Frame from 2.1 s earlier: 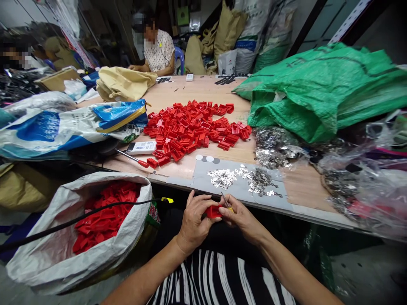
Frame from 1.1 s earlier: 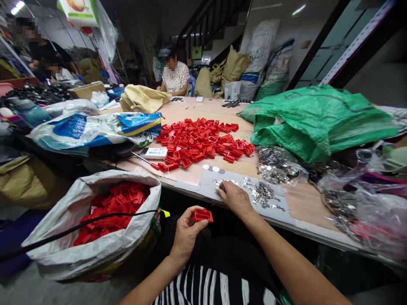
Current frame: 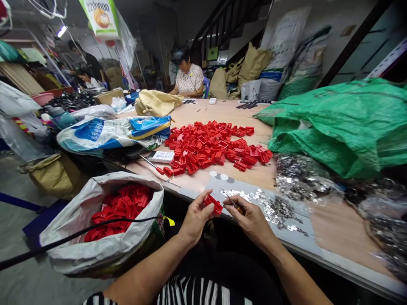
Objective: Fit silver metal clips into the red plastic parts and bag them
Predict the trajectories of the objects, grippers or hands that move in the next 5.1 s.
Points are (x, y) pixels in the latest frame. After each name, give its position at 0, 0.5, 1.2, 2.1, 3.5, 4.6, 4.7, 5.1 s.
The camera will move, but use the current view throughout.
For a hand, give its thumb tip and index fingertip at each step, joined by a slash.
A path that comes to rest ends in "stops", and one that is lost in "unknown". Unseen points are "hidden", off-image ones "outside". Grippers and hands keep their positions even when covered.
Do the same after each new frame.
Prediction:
small yellow-handled screwdriver: (233, 202) (233, 210) (228, 205) (224, 209) (224, 209) hidden hidden hidden
left hand: (215, 204)/(212, 190) (218, 200)/(219, 189) (218, 205)/(215, 189) (218, 208)/(221, 196) (219, 208)/(220, 197) (212, 199)/(213, 201) stops
right hand: (226, 204)/(224, 204) (226, 210)/(222, 212) (230, 208)/(221, 202) (226, 210)/(220, 209) (226, 210)/(221, 210) (225, 213)/(218, 199) (224, 214)/(217, 200) (225, 215)/(217, 204)

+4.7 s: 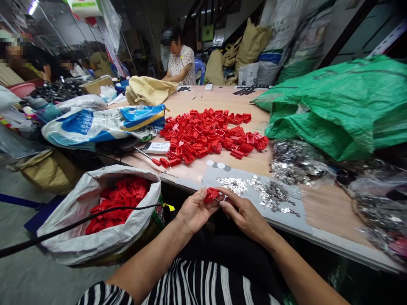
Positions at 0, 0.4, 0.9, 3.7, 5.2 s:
red plastic part: hidden hidden hidden (188, 161) (207, 203)
left hand: (208, 188)/(212, 189) (206, 191)/(212, 191) (200, 193)/(207, 194) (210, 248)/(213, 218) (210, 204)/(207, 200)
right hand: (222, 201)/(214, 188) (223, 202)/(214, 192) (216, 204)/(208, 192) (197, 167)/(191, 166) (224, 209)/(218, 194)

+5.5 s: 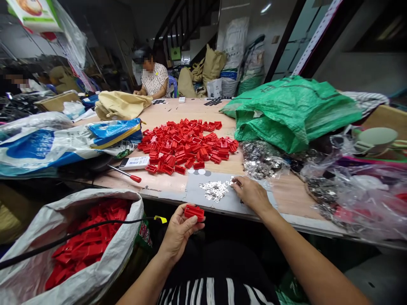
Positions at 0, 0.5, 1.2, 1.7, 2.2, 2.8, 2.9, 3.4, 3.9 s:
red plastic part: (195, 213) (194, 212) (198, 210) (197, 214) (199, 215) (198, 214) (198, 215) (205, 225) (204, 223)
small yellow-handled screwdriver: hidden (231, 178) (221, 202) (212, 210) (212, 210) (218, 206) (216, 208) (217, 215) (215, 218)
left hand: (197, 216)/(193, 206) (200, 216)/(194, 205) (205, 214)/(201, 202) (204, 217)/(202, 204) (205, 217)/(204, 204) (205, 219)/(202, 205) (205, 220)/(202, 206) (212, 231)/(211, 216) (210, 232)/(207, 217)
right hand: (235, 184)/(234, 181) (229, 180)/(229, 178) (212, 202)/(212, 203) (206, 209)/(204, 213) (208, 210)/(206, 213) (207, 208)/(209, 208) (205, 210)/(210, 211) (210, 222)/(213, 220) (214, 228)/(213, 224)

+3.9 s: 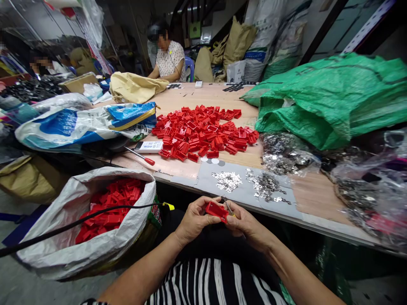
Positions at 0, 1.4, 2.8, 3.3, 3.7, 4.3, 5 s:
red plastic part: (217, 211) (207, 198) (214, 197) (213, 197) (213, 197) (212, 193) (212, 192)
small yellow-handled screwdriver: (228, 208) (231, 178) (229, 191) (229, 191) (228, 192) (229, 188) (229, 196)
left hand: (223, 220)/(220, 205) (212, 201)/(208, 194) (221, 202)/(218, 190) (221, 201)/(218, 189) (220, 201)/(218, 189) (220, 198)/(214, 188) (217, 194)/(211, 178)
right hand: (227, 216)/(225, 213) (228, 180)/(227, 182) (219, 192)/(222, 192) (220, 191)/(222, 193) (221, 192)/(221, 191) (222, 190)/(224, 192) (222, 198)/(219, 199)

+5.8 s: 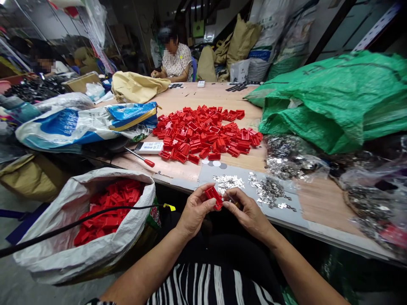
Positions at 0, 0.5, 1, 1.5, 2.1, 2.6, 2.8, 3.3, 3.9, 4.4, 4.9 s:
red plastic part: (214, 197) (206, 188) (210, 190) (209, 190) (210, 190) (207, 193) (211, 197) (204, 206) (203, 212) hidden hidden
small yellow-handled screwdriver: (231, 200) (224, 195) (221, 196) (220, 197) (219, 196) (229, 197) (226, 200) hidden hidden hidden hidden
left hand: (217, 200)/(214, 185) (213, 195)/(209, 184) (214, 196)/(216, 184) (215, 195)/(217, 184) (216, 195)/(216, 185) (212, 189)/(209, 189) (207, 189)/(208, 191) (199, 196)/(205, 198) (198, 203)/(202, 207) (127, 180)/(120, 171) (202, 169)/(197, 155)
right hand: (223, 201)/(224, 198) (225, 196)/(218, 191) (224, 197)/(216, 195) (224, 198)/(217, 196) (221, 196)/(216, 197) (229, 200)/(221, 190) (222, 204)/(214, 191) (215, 209)/(207, 197) (215, 205)/(207, 209) (226, 218)/(219, 216) (235, 221)/(227, 220)

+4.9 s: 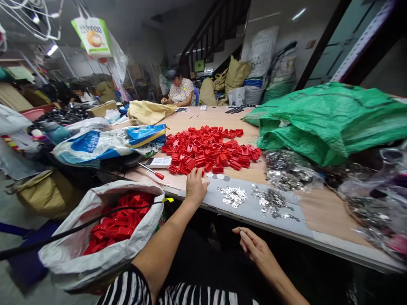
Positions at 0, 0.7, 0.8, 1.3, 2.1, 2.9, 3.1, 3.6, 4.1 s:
red plastic part: (199, 172) (199, 173) (199, 174) (213, 190) (225, 290) (228, 222) (223, 216) (222, 220) (222, 221)
small yellow-handled screwdriver: hidden hidden (277, 209) hidden hidden (262, 214) (255, 221) (239, 221) (237, 220)
silver metal clip: hidden hidden hidden hidden (253, 207) (244, 213) (237, 218) (229, 218) hidden
left hand: (207, 181)/(202, 169) (202, 179)/(205, 176) (203, 180)/(205, 177) (215, 195)/(213, 192) (232, 298)/(236, 294) (230, 227)/(224, 212) (228, 222)/(220, 210) (227, 224)/(228, 214) (228, 225)/(229, 214)
right hand: (240, 230)/(233, 232) (266, 213)/(266, 220) (267, 204)/(266, 208) (263, 197)/(262, 198) (258, 208)/(255, 207) (248, 214)/(247, 215) (243, 220)/(241, 222) (234, 220)/(230, 223) (235, 221)/(230, 223)

